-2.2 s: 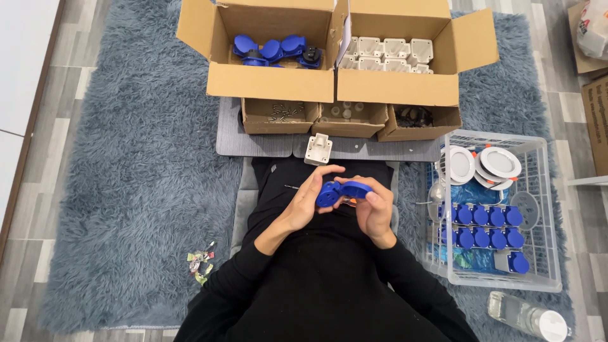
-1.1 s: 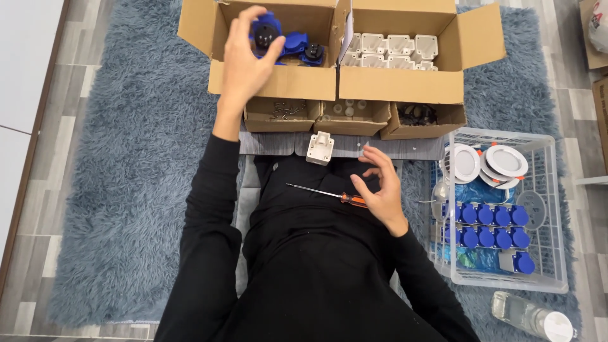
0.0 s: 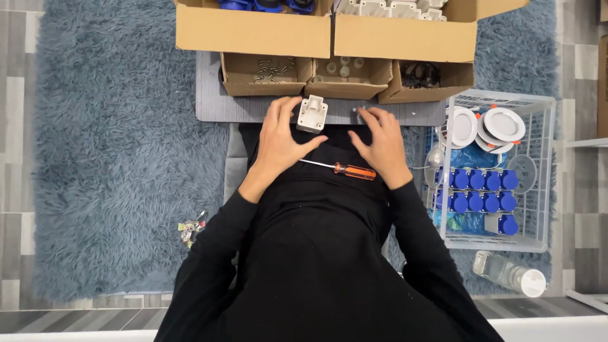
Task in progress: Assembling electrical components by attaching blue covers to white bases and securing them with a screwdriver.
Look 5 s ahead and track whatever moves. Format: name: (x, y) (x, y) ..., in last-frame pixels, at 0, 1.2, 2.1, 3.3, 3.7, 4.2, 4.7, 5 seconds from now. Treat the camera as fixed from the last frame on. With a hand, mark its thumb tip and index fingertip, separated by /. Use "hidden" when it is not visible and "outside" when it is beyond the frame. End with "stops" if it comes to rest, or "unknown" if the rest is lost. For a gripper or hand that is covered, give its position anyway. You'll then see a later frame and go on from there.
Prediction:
left hand: (325, 136)/(300, 98) (330, 129)/(319, 98) stops
right hand: (351, 132)/(359, 111) (340, 111)/(336, 109) (324, 100)/(318, 99) stops

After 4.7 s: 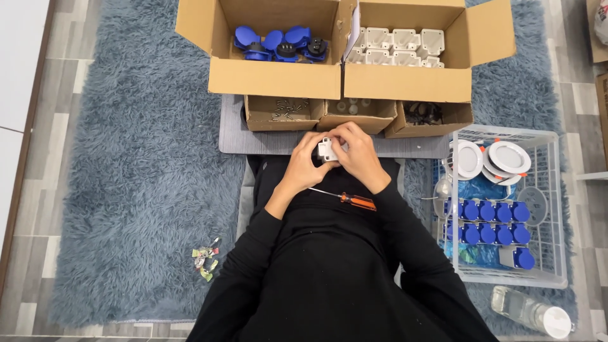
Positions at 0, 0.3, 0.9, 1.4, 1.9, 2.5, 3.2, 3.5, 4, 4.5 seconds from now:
right hand: (335, 138)/(330, 137) (334, 138)/(329, 138) (333, 138)/(328, 138) (332, 139)/(329, 137) (333, 139)/(329, 138) (340, 145)/(335, 145) (344, 155)/(340, 153) stops

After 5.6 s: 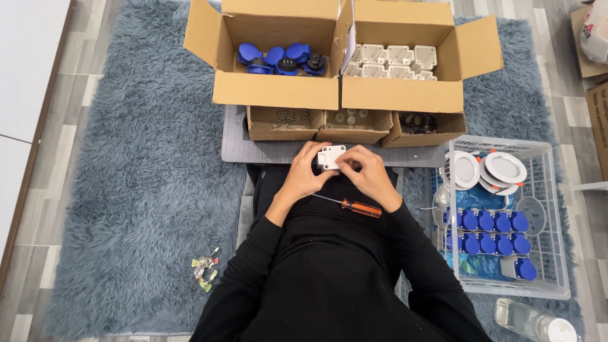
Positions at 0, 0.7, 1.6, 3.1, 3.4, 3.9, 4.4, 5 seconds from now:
white plastic base: (331, 158) (330, 163) (339, 175) (338, 174) (338, 174) (339, 172) (337, 162) (341, 155)
left hand: (337, 174)/(331, 144) (336, 170)/(325, 142) (342, 193)/(341, 165) (337, 190)/(337, 157) (326, 176)/(334, 156) (328, 177)/(329, 153) (340, 179)/(328, 157) (339, 176)/(330, 147)
right hand: (342, 164)/(338, 162) (357, 156)/(353, 154) (352, 174)/(344, 157) (343, 190)/(346, 156) (344, 192)/(340, 170) (345, 191)/(341, 164) (345, 175)/(344, 143) (351, 175)/(349, 143)

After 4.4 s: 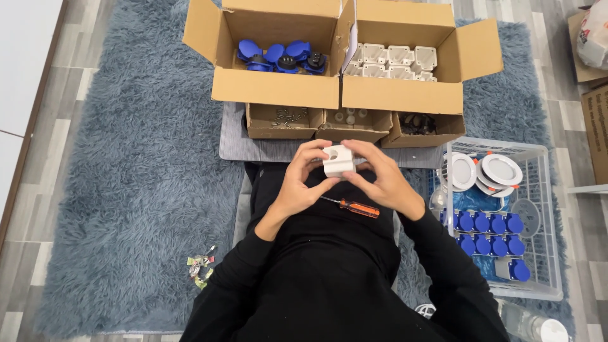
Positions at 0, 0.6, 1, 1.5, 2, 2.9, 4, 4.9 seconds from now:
white plastic base: (338, 161) (343, 154) (426, 47) (426, 50) (433, 50) stops
assembled white socket with blue cover: (514, 270) (514, 270) (514, 270) (514, 270) (514, 270) (514, 270) (515, 269) (549, 261)
right hand: (346, 175)/(345, 142) (352, 174)/(350, 142) (430, 60)/(426, 28) (440, 59)/(427, 36) (525, 169)/(541, 153) (477, 240)/(502, 248) (479, 256)/(505, 258) (530, 259)/(565, 266)

